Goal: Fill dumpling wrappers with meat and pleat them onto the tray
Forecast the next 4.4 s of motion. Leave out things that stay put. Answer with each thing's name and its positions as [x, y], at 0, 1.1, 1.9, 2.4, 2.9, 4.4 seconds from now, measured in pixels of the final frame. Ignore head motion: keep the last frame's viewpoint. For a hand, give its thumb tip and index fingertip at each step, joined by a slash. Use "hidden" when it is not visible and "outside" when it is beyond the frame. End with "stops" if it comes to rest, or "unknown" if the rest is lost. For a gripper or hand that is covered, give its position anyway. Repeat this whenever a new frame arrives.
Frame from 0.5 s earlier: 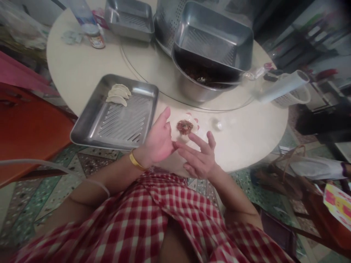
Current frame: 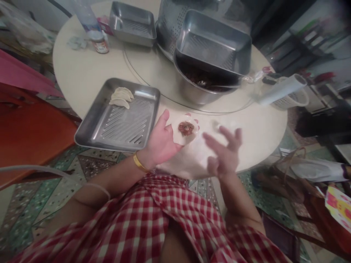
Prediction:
dumpling wrapper with meat filling: [186, 129] [190, 131] [190, 137] [186, 131] [187, 131] [190, 142]
left hand: [170, 111]/[195, 114] [174, 113]/[197, 116] [179, 118]/[200, 120] [171, 114]/[196, 114] [173, 114]/[197, 114] [198, 135]/[204, 129]
right hand: [210, 155]/[204, 139] [238, 125]/[230, 123] [202, 152]/[192, 129] [185, 165]/[174, 147] [184, 168]/[177, 154] [197, 153]/[192, 151]

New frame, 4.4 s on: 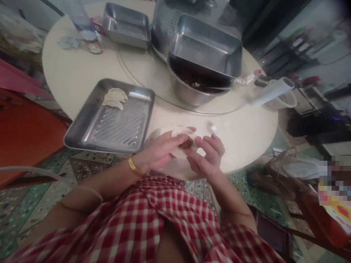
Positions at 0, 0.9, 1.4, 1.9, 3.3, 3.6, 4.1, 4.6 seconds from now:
dumpling wrapper with meat filling: [184, 142] [188, 143] [189, 142] [192, 139] [179, 141] stops
left hand: [191, 135]/[197, 130] [200, 150]/[206, 138] [188, 140]/[196, 127] [183, 142]/[195, 128] [175, 139]/[178, 136] [173, 136]/[177, 135] [178, 141]/[179, 143] [177, 138]/[178, 140]
right hand: [190, 154]/[185, 152] [193, 141]/[196, 135] [184, 156]/[189, 124] [189, 144]/[191, 131] [181, 145]/[181, 135] [184, 145]/[182, 138] [181, 142]/[177, 137] [177, 144]/[173, 137]

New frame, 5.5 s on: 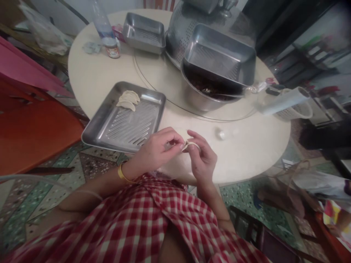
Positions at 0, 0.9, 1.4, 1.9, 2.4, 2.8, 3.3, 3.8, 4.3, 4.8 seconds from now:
dumpling wrapper with meat filling: [184, 145] [184, 144] [183, 143] [181, 145] [181, 145] [181, 145] [182, 147] [183, 148] [178, 142] [178, 145]
left hand: [182, 144]/[183, 148] [185, 148]/[185, 144] [180, 141]/[181, 142] [178, 143]/[179, 144] [176, 143]/[177, 146] [179, 144]/[179, 147] [177, 143]/[180, 144] [179, 146]/[182, 146] [178, 140]/[180, 137] [177, 143]/[181, 140]
right hand: [189, 145]/[186, 144] [189, 141]/[185, 140] [184, 145]/[183, 142] [183, 147]/[181, 142] [183, 146]/[181, 143] [183, 147]/[179, 143] [177, 151]/[181, 134] [178, 152]/[178, 132] [177, 155]/[182, 123] [189, 150]/[184, 143]

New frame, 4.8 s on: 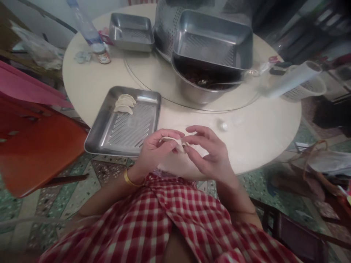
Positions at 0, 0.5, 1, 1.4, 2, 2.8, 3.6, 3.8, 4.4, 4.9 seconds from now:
dumpling wrapper with meat filling: [176, 144] [177, 141] [178, 144] [177, 142] [181, 142] [181, 144] [185, 145] [185, 145] [187, 143] [178, 143]
left hand: [175, 142]/[178, 138] [177, 137]/[178, 137] [182, 146]/[183, 145] [183, 143]/[182, 139] [181, 141]/[182, 141] [185, 143]/[186, 143] [190, 145]/[191, 144] [189, 143]/[190, 143] [190, 144]/[194, 136] [179, 142]/[185, 137]
right hand: [188, 147]/[182, 142] [186, 143]/[184, 137] [189, 139]/[187, 142] [190, 143]/[184, 142] [192, 145]/[190, 142] [189, 152]/[189, 145] [195, 148]/[192, 148] [192, 148]/[192, 146] [191, 145]/[188, 133] [182, 145]/[181, 130]

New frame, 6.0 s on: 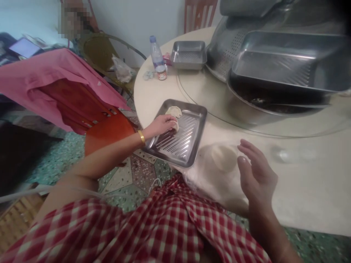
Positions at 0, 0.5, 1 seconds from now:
left hand: [176, 124]/[177, 124] [170, 124]/[173, 124] [168, 121]/[167, 122]
right hand: [237, 159]/[237, 148] [249, 162]/[252, 151] [257, 164]/[258, 153]

